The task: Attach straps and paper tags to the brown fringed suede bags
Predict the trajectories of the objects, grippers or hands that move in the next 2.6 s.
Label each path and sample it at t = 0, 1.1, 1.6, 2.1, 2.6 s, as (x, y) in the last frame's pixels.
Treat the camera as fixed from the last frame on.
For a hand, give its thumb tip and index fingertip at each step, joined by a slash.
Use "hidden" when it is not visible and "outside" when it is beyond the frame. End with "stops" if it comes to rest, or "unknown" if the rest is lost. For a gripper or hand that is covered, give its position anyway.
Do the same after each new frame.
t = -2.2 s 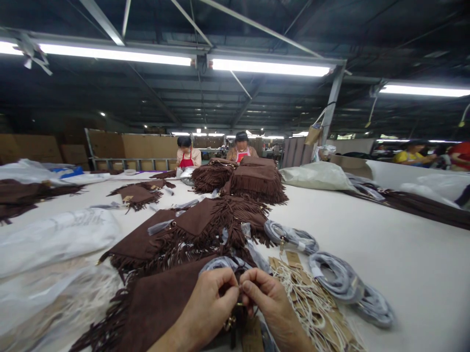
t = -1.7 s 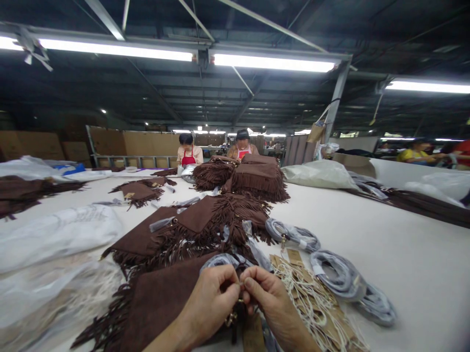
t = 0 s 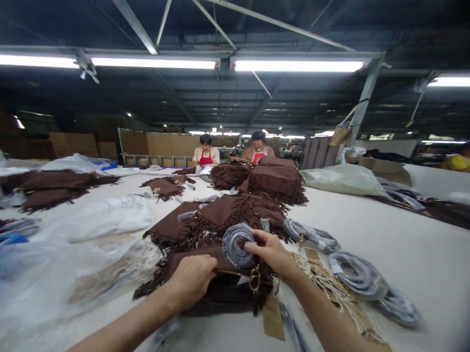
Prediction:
brown fringed suede bag: (209, 279) (207, 283) (209, 279) (203, 276) (203, 271)
left hand: (212, 273)/(212, 277) (217, 258)/(213, 271) (218, 261)/(216, 273) unknown
right hand: (243, 246)/(241, 235) (233, 301)/(210, 292) (193, 332)/(198, 293) (196, 319)/(195, 301) (283, 298)/(273, 293)

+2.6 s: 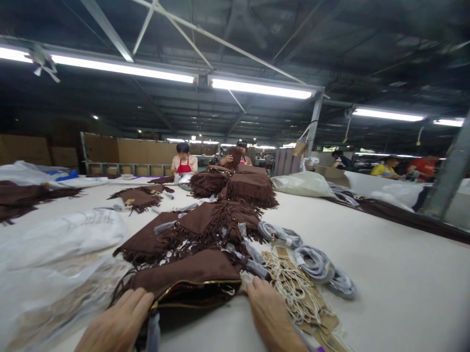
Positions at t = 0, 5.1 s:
left hand: (128, 318)/(152, 303) outside/(51, 339)

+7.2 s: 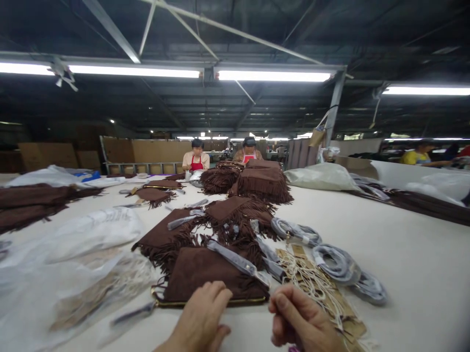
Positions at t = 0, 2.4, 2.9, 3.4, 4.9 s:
brown fringed suede bag: (209, 276) (211, 256) stops
left hand: (228, 335)/(232, 311) (236, 257)/(243, 257) (240, 269)/(247, 269) (239, 269)/(247, 258) (234, 270)/(247, 258)
right hand: (274, 296)/(270, 313) (248, 253)/(251, 266) (253, 256)/(253, 267) (253, 272)/(253, 281) (251, 271)/(248, 280)

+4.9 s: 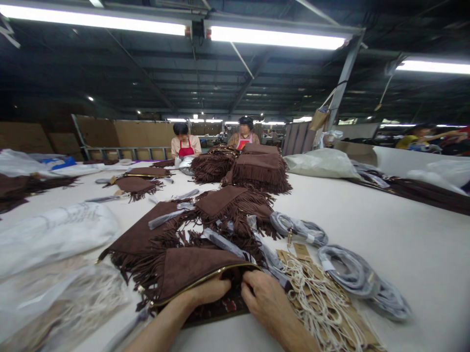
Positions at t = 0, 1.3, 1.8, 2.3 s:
left hand: (227, 282)/(243, 265) (227, 282)/(242, 267) (226, 209)/(229, 210) (237, 270)/(229, 261)

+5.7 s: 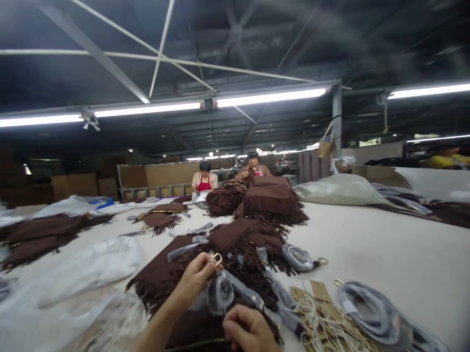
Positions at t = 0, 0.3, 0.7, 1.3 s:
coiled plastic-wrapped strap: (221, 292) (226, 292) (213, 297) (243, 304)
left hand: (216, 265)/(214, 269) (214, 260)/(219, 259) (220, 266)/(219, 257) (231, 292)/(241, 270)
right hand: (219, 320)/(222, 337) (226, 309)/(229, 325) (228, 308)/(229, 322) (233, 299)/(235, 316)

